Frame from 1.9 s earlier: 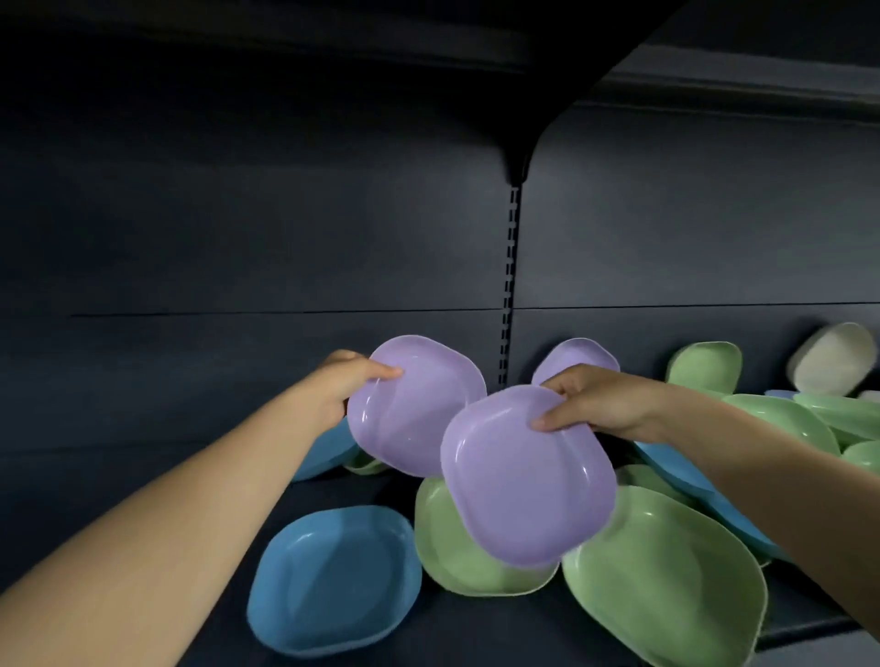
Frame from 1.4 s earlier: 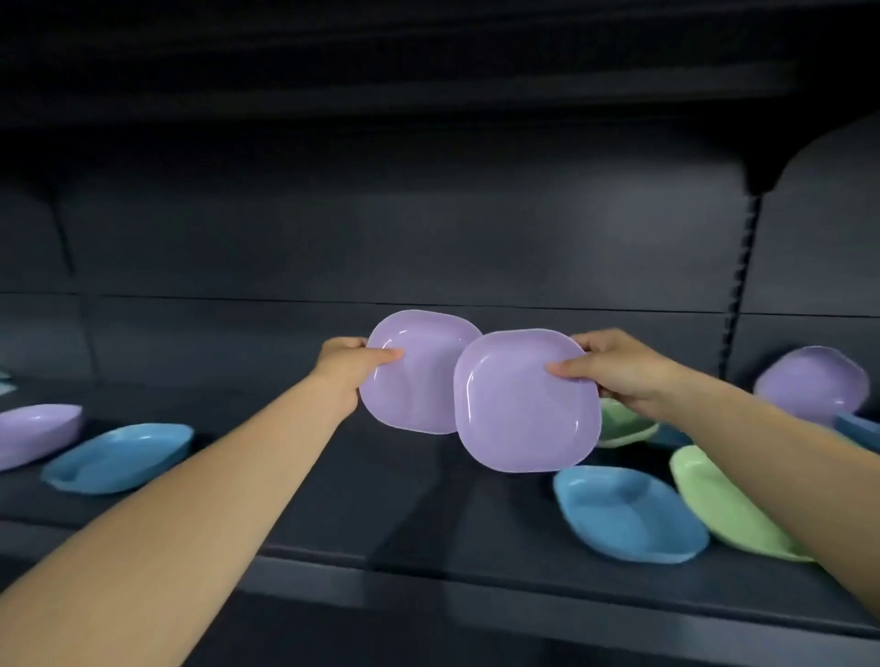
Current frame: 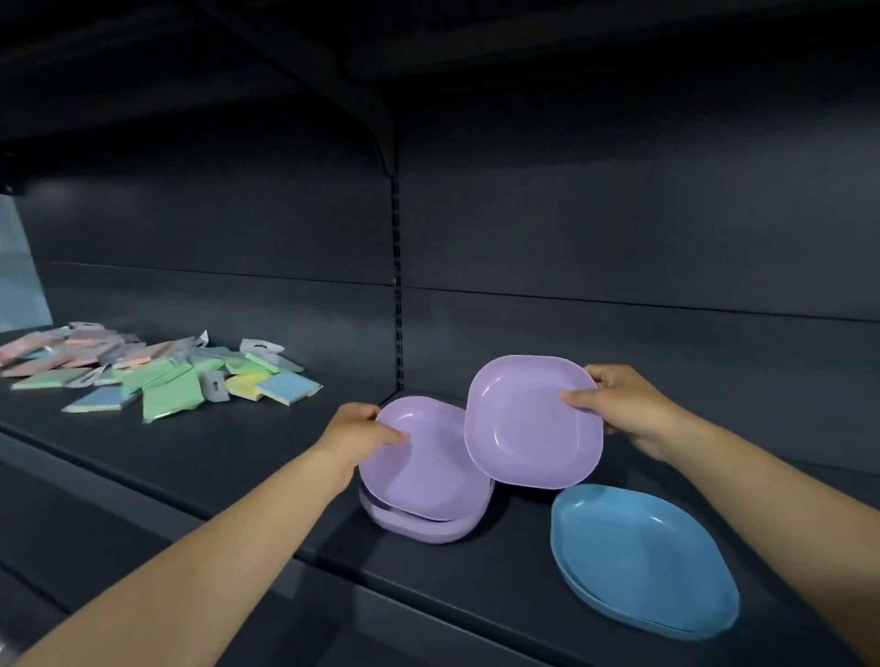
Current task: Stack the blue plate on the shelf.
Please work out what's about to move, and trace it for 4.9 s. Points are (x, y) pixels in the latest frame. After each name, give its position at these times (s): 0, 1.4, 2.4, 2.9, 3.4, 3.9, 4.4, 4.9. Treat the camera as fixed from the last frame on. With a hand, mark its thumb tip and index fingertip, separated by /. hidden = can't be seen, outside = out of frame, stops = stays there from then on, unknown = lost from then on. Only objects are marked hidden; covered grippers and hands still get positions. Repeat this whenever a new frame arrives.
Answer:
purple square plate: (533, 421) (449, 475) (423, 462) stops
left hand: (404, 438)/(393, 434) (391, 472)/(411, 429) (739, 474)/(714, 402) outside outside outside outside outside
right hand: (561, 395)/(557, 395) (456, 485)/(475, 457) outside unknown

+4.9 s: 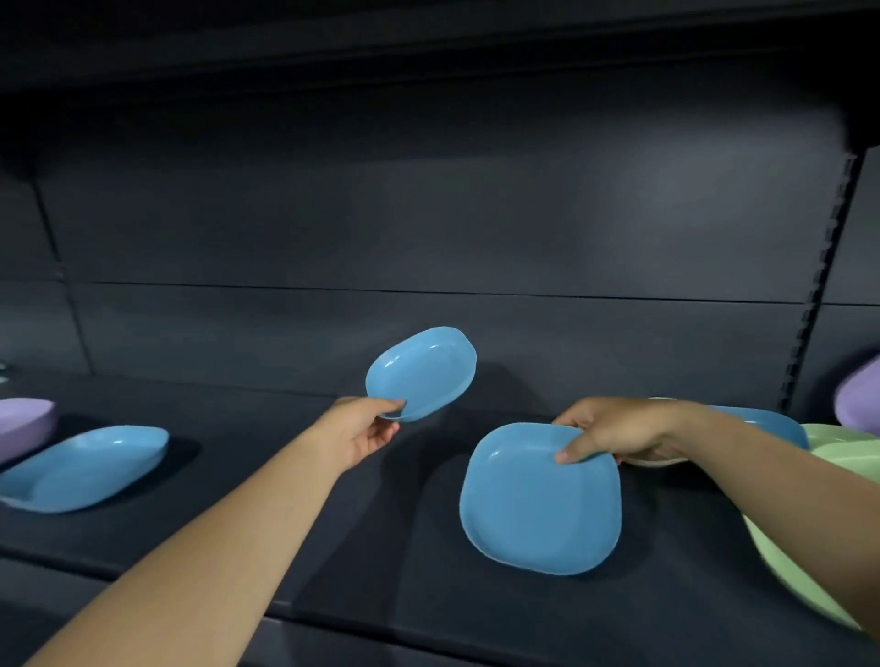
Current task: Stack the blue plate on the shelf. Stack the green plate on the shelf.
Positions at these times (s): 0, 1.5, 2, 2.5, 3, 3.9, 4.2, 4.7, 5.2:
blue square plate: (421, 374) (104, 461) hidden hidden hidden hidden hidden hidden hidden
blue square plate: (540, 498) (205, 412) (147, 463) (157, 467) (159, 465) (143, 454) stops
green square plate: (656, 428) (656, 428) (656, 428) (656, 428) (656, 428) (656, 428) (656, 428) (655, 430) (615, 414)
green square plate: (818, 550) (818, 550) (818, 550) (818, 550) (818, 550) (818, 550) (818, 550) (846, 561) (787, 500)
left hand: (408, 408)/(400, 405) (71, 453)/(53, 451) (68, 433)/(99, 420) (65, 470)/(98, 432) (87, 448)/(121, 410) (539, 491)/(513, 454) (640, 453)/(612, 464) (634, 441)/(592, 429) (578, 432)/(574, 436)
right hand: (558, 462)/(546, 464) (190, 437)/(208, 426) (128, 474)/(178, 451) (122, 475)/(174, 438) (132, 444)/(197, 415) (816, 659)/(829, 527) outside (854, 526)/(869, 498) (795, 453)/(843, 455)

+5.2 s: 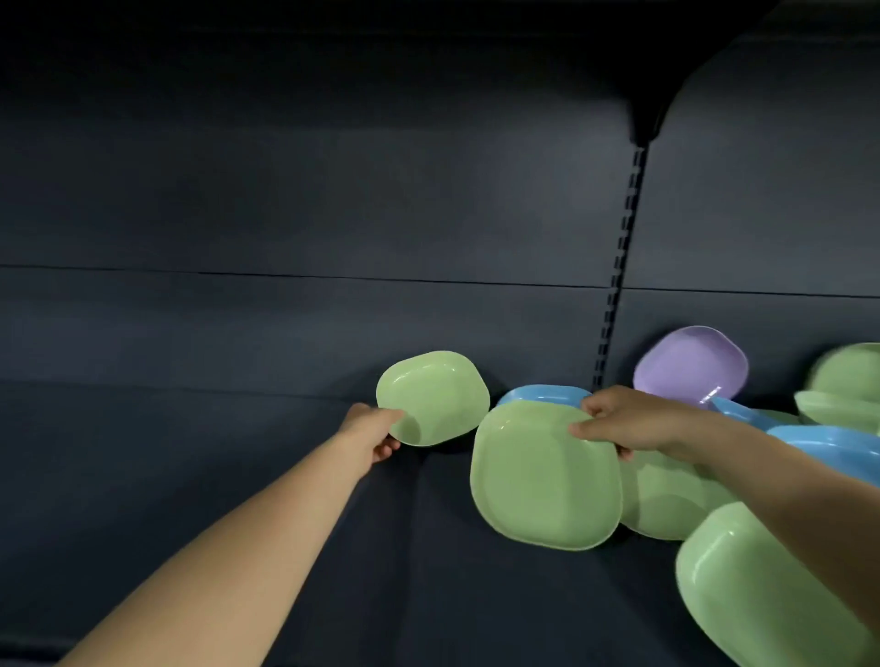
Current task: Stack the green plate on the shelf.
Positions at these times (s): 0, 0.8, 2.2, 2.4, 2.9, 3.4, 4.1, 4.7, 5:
green square plate: (432, 399) outside hidden hidden hidden hidden hidden hidden hidden
green square plate: (547, 474) (20, 466) outside outside outside outside stops
green square plate: (667, 495) (667, 495) (667, 495) (667, 495) (667, 495) (667, 495) (688, 495) (662, 463) (530, 432)
green square plate: (770, 591) (770, 591) (770, 591) (770, 591) (770, 591) (770, 591) (791, 604) (777, 584) (675, 471)
left hand: (402, 418)/(399, 421) outside outside outside outside (238, 415)/(246, 368) (618, 478)/(604, 486) (600, 462)/(596, 454) (483, 407)/(477, 426)
right hand: (568, 429)/(599, 429) (123, 436)/(116, 433) outside/(30, 499) (12, 519)/(43, 487) (3, 476)/(78, 473) (383, 501)/(431, 443) outside (879, 581)/outside (720, 454)/(723, 474)

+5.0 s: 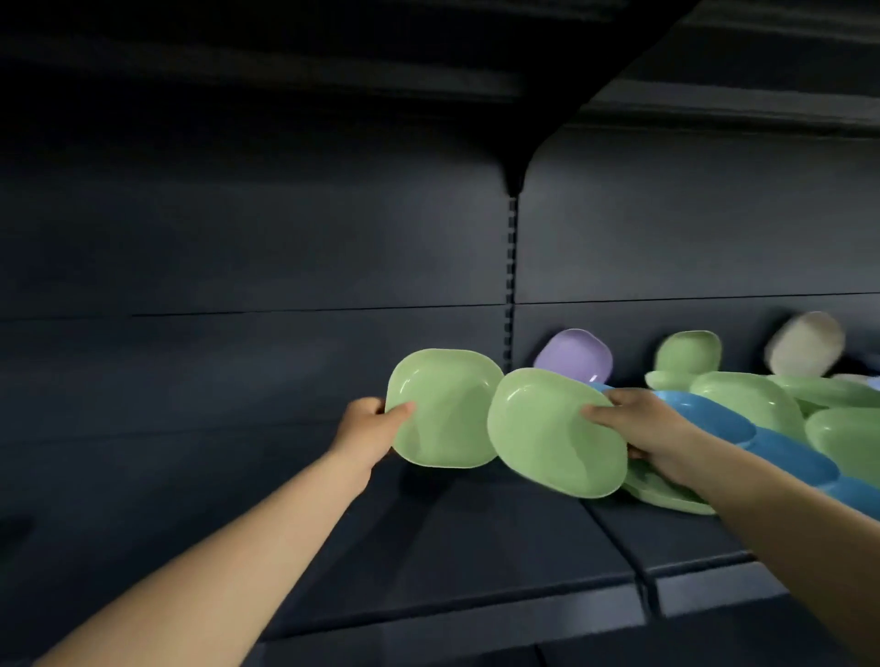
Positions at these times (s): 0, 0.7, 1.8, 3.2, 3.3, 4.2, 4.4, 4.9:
green square plate: (445, 408) outside hidden hidden hidden hidden hidden hidden
green square plate: (557, 432) outside outside outside stops
left hand: (411, 403)/(408, 420) outside outside outside (31, 424)/(45, 403) (437, 416)/(418, 405) (448, 419)/(433, 419) (442, 432)/(432, 425)
right hand: (582, 412)/(586, 427) (34, 439)/(42, 446) outside (52, 488)/(103, 478) (149, 469)/(192, 457) (546, 404)/(564, 389) (550, 409)/(567, 391) (549, 414)/(561, 388)

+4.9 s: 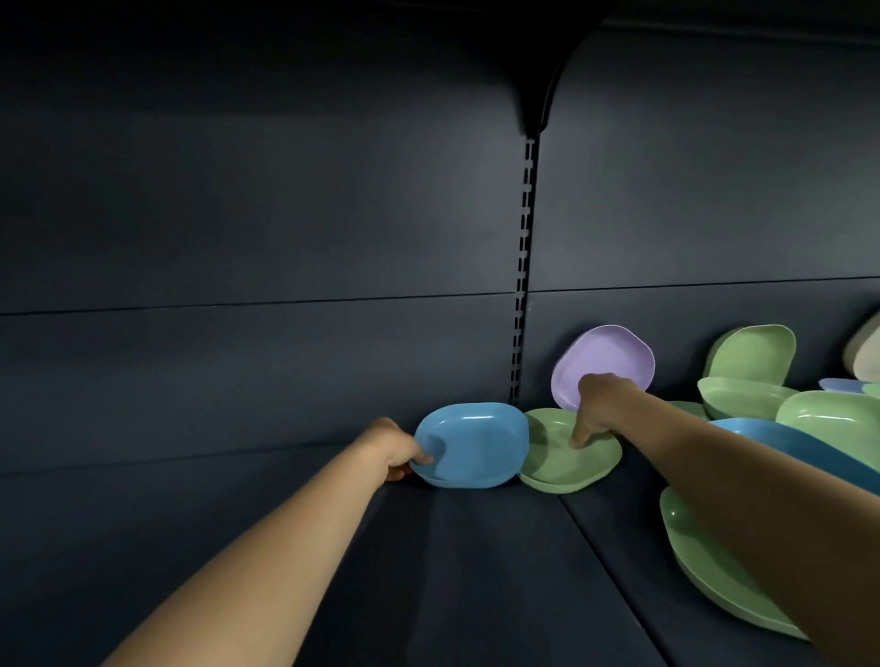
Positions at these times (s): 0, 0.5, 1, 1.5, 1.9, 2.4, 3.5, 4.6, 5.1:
blue square plate: (470, 444) (455, 435) (337, 411) outside outside outside outside outside outside
green square plate: (568, 450) (548, 454) (464, 452) (2, 493) outside outside outside outside outside
left hand: (429, 464)/(418, 454) (414, 454)/(408, 446) (321, 431)/(308, 428) outside outside outside outside outside (118, 553)/(161, 445)
right hand: (573, 441)/(588, 403) (555, 451)/(590, 426) (501, 451)/(507, 442) (25, 502)/(61, 485) outside outside outside outside outside/(379, 523)

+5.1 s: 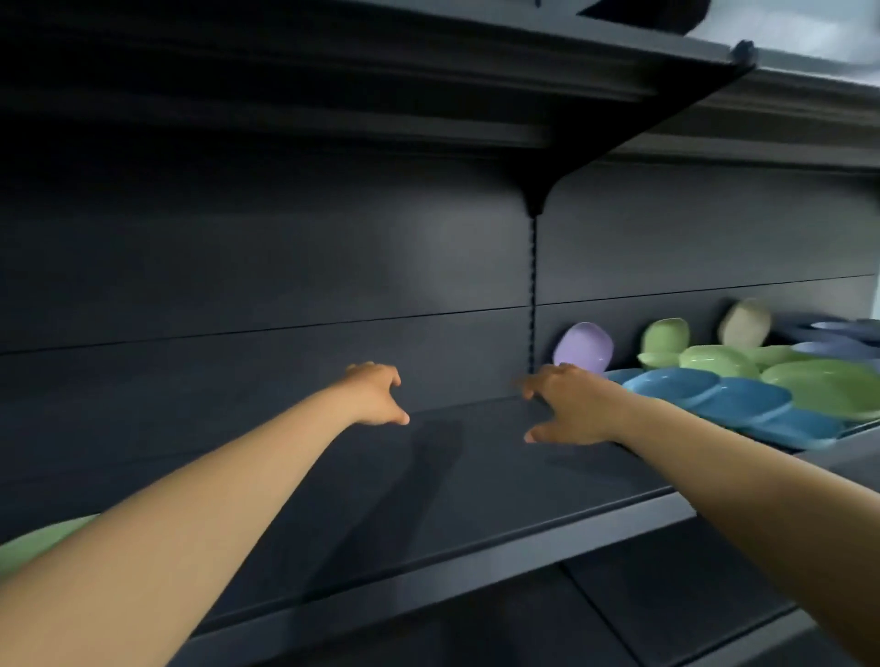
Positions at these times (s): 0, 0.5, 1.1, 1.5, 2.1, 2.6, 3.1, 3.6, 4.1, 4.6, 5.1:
blue square plate: (671, 386) (671, 386) (669, 390) (654, 385) (518, 352) (161, 409) outside outside outside hidden hidden
blue square plate: (740, 403) (740, 403) (731, 406) (723, 389) (576, 352) (283, 393) (86, 413) (35, 448) outside outside outside
left hand: (410, 412)/(399, 375) (645, 385)/(606, 371) (648, 390)/(626, 394) (642, 381)/(614, 377) (497, 356)/(481, 360) (133, 410)/(126, 412) outside outside outside outside outside
right hand: (519, 432)/(521, 388) (765, 378)/(755, 350) (754, 400)/(769, 393) (747, 379)/(746, 376) (602, 340)/(589, 341) (303, 379)/(298, 374) (119, 401)/(118, 395) (64, 439)/(69, 435) outside outside outside

